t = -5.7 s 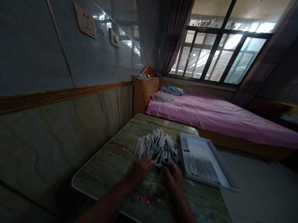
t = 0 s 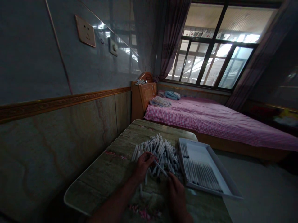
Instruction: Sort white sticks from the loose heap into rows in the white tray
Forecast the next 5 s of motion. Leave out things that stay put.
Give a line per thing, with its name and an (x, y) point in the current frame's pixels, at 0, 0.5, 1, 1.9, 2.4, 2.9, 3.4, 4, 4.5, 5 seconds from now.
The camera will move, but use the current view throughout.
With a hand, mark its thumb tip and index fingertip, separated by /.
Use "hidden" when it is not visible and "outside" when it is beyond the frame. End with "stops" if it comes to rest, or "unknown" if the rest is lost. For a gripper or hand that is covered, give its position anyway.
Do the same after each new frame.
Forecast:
white stick: (161, 168) (165, 172) (196, 150) hidden hidden hidden hidden hidden hidden hidden
white stick: hidden hidden hidden hidden hidden hidden hidden (132, 149) (137, 151) (143, 154)
left hand: (155, 157)/(153, 157) (145, 145)/(147, 144) (129, 144)/(130, 143) (132, 146)/(134, 144) (134, 148)/(134, 147) (134, 150)/(135, 148) (143, 158)/(146, 159) (130, 145)/(132, 149) (138, 149)/(139, 152) (142, 151)/(143, 153)
right hand: (169, 178)/(166, 174) (168, 173)/(165, 174) (199, 157)/(197, 159) (181, 161)/(178, 157) (142, 195)/(141, 187) (154, 195)/(147, 182) (154, 179)/(151, 172) (176, 179)/(173, 172) (176, 179)/(174, 172) (169, 177)/(164, 171)

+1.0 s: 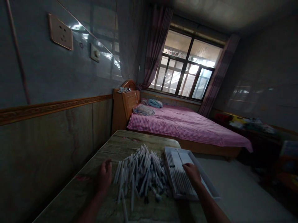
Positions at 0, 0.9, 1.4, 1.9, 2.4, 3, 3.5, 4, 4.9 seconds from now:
white stick: hidden hidden hidden hidden hidden (114, 168) (121, 169) (128, 172) (130, 175)
left hand: (110, 163)/(111, 161) (114, 164)/(117, 162) (116, 167)/(117, 164) (116, 168)/(118, 166) (129, 177)/(132, 178) (113, 164)/(114, 169) (122, 168)/(123, 170) (127, 170)/(128, 172) (131, 172)/(131, 175)
right hand: (184, 164)/(182, 167) (168, 172)/(165, 169) outside/(126, 216) (142, 222)/(134, 207) (142, 201)/(138, 193) (165, 194)/(161, 186) (165, 193)/(162, 186) (157, 194)/(152, 189) (157, 195)/(151, 189)

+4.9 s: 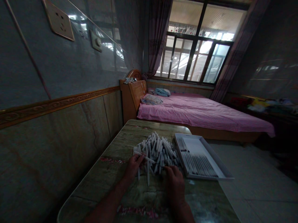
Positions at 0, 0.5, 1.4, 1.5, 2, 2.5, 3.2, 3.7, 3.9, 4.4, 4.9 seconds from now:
white stick: (145, 157) (143, 155) (151, 162) (153, 164) (141, 151) (147, 157) (155, 163) (155, 164) (156, 164) (155, 164) (156, 166)
left hand: (145, 155)/(145, 157) (142, 153)/(143, 154) (151, 161)/(151, 162) (153, 163)/(154, 164) (140, 152)/(140, 152) (147, 155)/(145, 155) (154, 162)/(151, 161) (155, 163)/(152, 162) (155, 163)/(152, 162) (155, 163)/(153, 163) (157, 164)/(154, 165)
right hand: (170, 174)/(164, 168) (171, 174)/(165, 168) (168, 174)/(163, 167) (168, 176)/(163, 165) (166, 178)/(162, 173) (166, 176)/(164, 177) (168, 171)/(166, 169) (168, 171)/(166, 170) (167, 171)/(166, 170) (167, 171)/(165, 170) (168, 172)/(164, 175)

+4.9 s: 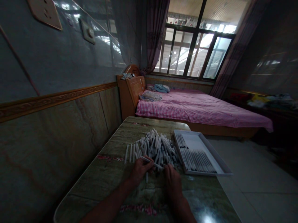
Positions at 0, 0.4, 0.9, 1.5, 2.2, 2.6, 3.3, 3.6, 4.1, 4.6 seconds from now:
white stick: (154, 164) (154, 164) (154, 162) (153, 164) (153, 165) (153, 167) (187, 157) (191, 158) (188, 156) (179, 156)
left hand: (155, 162)/(152, 162) (154, 162)/(152, 163) (153, 161)/(151, 162) (154, 162)/(152, 163) (154, 162)/(152, 164) (155, 164)/(152, 165) (170, 170)/(173, 170) (179, 169)/(180, 171) (180, 166)/(181, 168) (167, 158)/(168, 154)
right hand: (166, 169)/(163, 172) (165, 173)/(161, 174) (164, 169)/(162, 171) (164, 170)/(162, 174) (163, 175)/(160, 178) (160, 172)/(160, 179) (185, 169)/(181, 165) (189, 168)/(185, 164) (187, 166)/(182, 163) (180, 166)/(176, 162)

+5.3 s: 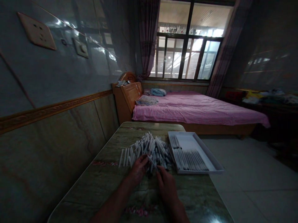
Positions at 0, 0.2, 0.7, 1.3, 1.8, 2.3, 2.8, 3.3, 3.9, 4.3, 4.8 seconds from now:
left hand: (150, 157)/(148, 156) (150, 160)/(149, 155) (147, 158)/(146, 154) (146, 157)/(144, 155) (146, 158)/(143, 157) (144, 157)/(141, 153) (148, 161)/(149, 158) (146, 158)/(145, 159) (146, 158)/(145, 160) (146, 158)/(144, 159) (147, 158)/(147, 161)

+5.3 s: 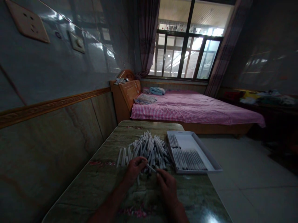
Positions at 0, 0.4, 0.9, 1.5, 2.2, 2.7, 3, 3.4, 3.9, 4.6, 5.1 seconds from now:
white stick: (152, 168) (151, 167) (177, 146) (179, 141) hidden hidden hidden hidden hidden hidden hidden
heap of white sticks: (147, 150) (147, 150) (147, 150) (147, 150) (146, 148) (143, 150) (144, 152) (145, 153) (147, 156) stops
left hand: (148, 160)/(147, 163) (148, 161)/(146, 162) (129, 150)/(131, 148) (131, 152)/(130, 147) (135, 154)/(135, 150) (138, 154)/(137, 150) (140, 162)/(137, 154) (145, 185)/(139, 167) (148, 184)/(143, 164) (124, 166)/(121, 160) (124, 168)/(125, 163)
right hand: (158, 174)/(154, 171) (157, 173)/(153, 174) (179, 148)/(177, 151) (181, 140)/(180, 140) (156, 142)/(155, 139) (152, 156)/(148, 150) (157, 161)/(151, 154) (162, 157)/(158, 150) (168, 168)/(166, 158) (168, 171)/(165, 161) (166, 172)/(164, 161)

